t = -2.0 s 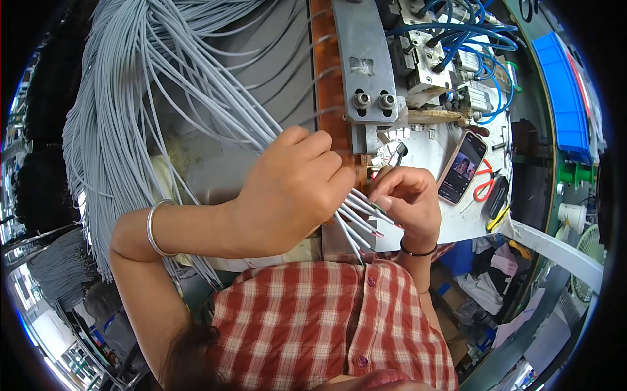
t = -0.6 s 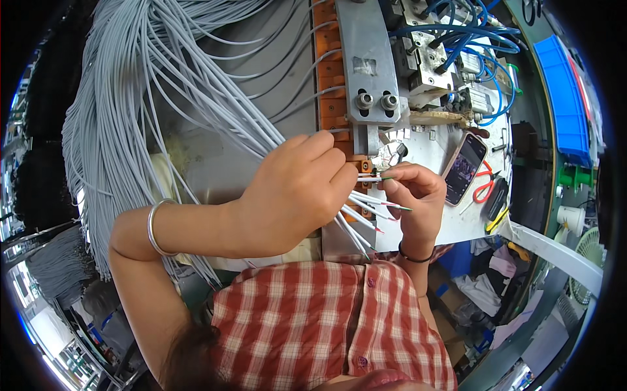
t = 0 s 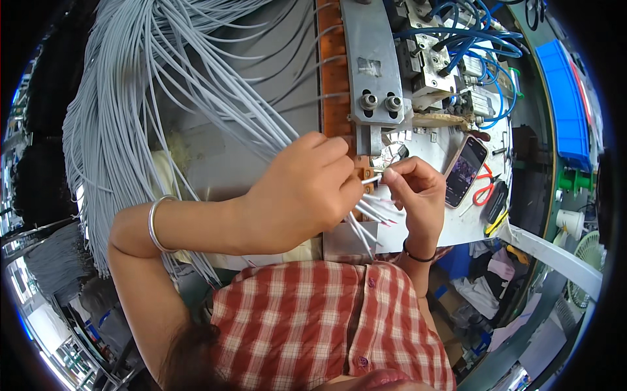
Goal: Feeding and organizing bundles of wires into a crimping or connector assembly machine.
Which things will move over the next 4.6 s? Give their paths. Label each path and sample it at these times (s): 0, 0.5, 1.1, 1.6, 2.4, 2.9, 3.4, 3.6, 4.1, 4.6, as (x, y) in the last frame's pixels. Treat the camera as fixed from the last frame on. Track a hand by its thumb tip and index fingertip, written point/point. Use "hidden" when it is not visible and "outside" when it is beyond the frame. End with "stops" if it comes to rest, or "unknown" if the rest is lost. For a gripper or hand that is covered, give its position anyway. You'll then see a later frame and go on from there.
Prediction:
left hand: (334, 197)/(339, 191) (330, 192)/(340, 181) (319, 198)/(354, 174) (324, 192)/(335, 187) (333, 194)/(345, 179) (329, 192)/(335, 184) (323, 191)/(334, 182) (324, 191)/(336, 182) (337, 199)/(342, 190) (332, 198)/(340, 188)
right hand: (385, 176)/(389, 178) (384, 175)/(384, 171) (392, 179)/(391, 175) (381, 195)/(381, 192) (389, 169)/(388, 174) (379, 175)/(381, 174) (382, 182)/(383, 177) (381, 195)/(381, 191) (386, 184)/(390, 181) (384, 194)/(392, 191)

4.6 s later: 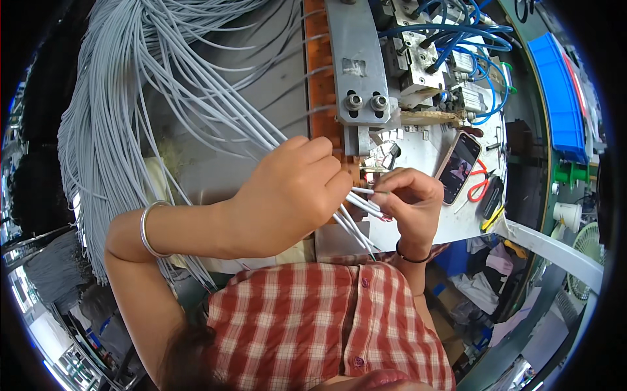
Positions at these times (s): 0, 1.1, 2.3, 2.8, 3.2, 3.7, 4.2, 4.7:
left hand: (323, 201)/(331, 190) (321, 198)/(335, 182) (314, 196)/(327, 189) (309, 189)/(322, 179) (315, 193)/(334, 178) (309, 192)/(324, 179) (315, 199)/(325, 193) (317, 195)/(324, 185)
right hand: (376, 195)/(383, 192) (386, 178)/(383, 175) (376, 185)/(378, 183) (369, 171)/(371, 176) (376, 182)/(376, 171) (376, 181)/(375, 175) (378, 177)/(379, 179) (370, 173)/(371, 173)

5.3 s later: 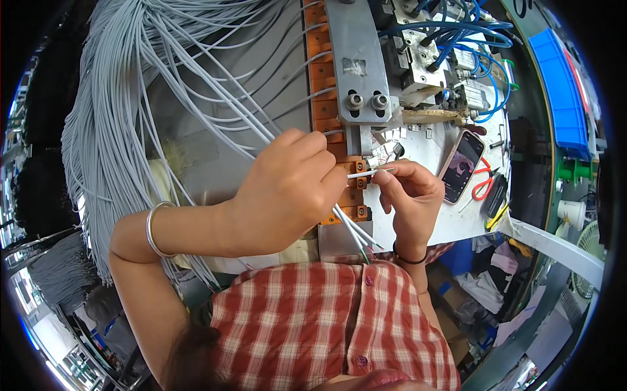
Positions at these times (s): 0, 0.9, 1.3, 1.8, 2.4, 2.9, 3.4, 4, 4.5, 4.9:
bunch of grey wires with stripped ends: (248, 117) (254, 119) (254, 121) (254, 116) (261, 124) (257, 117) (250, 136) (232, 122) (236, 147) (238, 142)
bunch of grey wires with metal connectors: hidden hidden hidden hidden hidden hidden hidden (233, 2) outside outside
left hand: (322, 190)/(330, 183) (325, 192)/(332, 185) (328, 191)/(329, 183) (323, 190)/(330, 183) (326, 203)/(333, 193) (326, 197)/(335, 183) (309, 230)/(323, 209) outside outside outside
right hand: (379, 176)/(379, 172) (374, 170)/(378, 174) (373, 174)/(378, 174) (379, 178)/(380, 173) (381, 181)/(384, 179) (382, 165)/(379, 172) (421, 215)/(410, 209) (282, 213)/(260, 193) (289, 226)/(261, 212) (289, 227)/(261, 223)

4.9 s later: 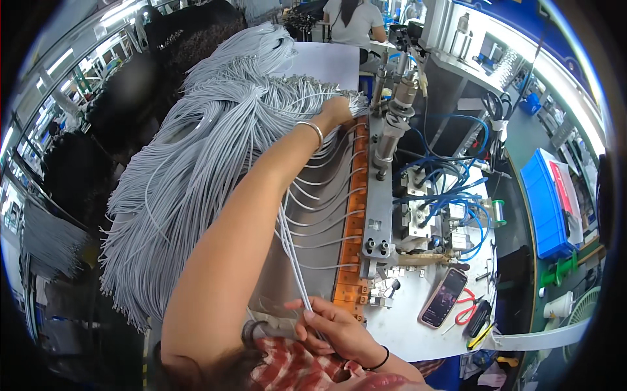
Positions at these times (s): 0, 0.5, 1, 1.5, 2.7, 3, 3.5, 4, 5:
bunch of grey wires with stripped ends: (289, 249) (281, 247) (270, 259) hidden hidden hidden hidden hidden hidden
thick bunch of grey wires with stripped ends: hidden hidden (214, 200) (230, 208) (284, 235) (284, 229) (285, 233) stops
bunch of grey wires with metal connectors: (327, 127) (302, 105) (300, 119) (300, 119) hidden hidden hidden hidden hidden
left hand: (345, 118)/(342, 110) (309, 80)/(297, 77) (238, 143)/(227, 120) (246, 162)/(231, 125) (336, 295)/(351, 281) (326, 293)/(348, 279) (325, 296)/(334, 291) (323, 301)/(340, 295) (321, 301)/(346, 286)
right hand: (308, 312)/(288, 306) (301, 313)/(283, 306) (240, 219)/(243, 220) (239, 170)/(243, 173) (381, 292)/(379, 284) (375, 293)/(375, 284) (377, 295)/(376, 292) stops

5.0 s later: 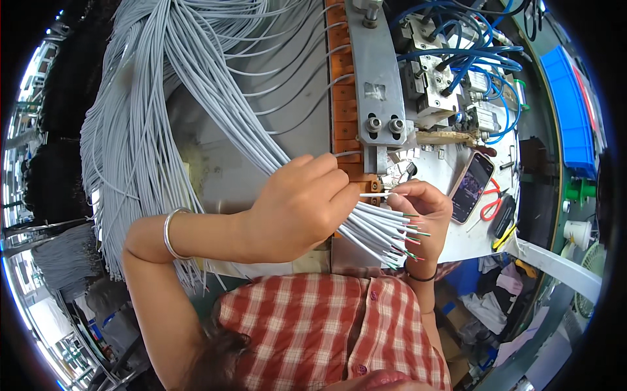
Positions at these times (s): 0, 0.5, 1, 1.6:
left hand: (319, 215)/(349, 190) (324, 215)/(341, 203) (336, 210)/(346, 205) (328, 206)/(343, 195)
right hand: (391, 198)/(393, 193) (384, 212)/(384, 205) (391, 194)/(397, 193) (390, 187)/(389, 192)

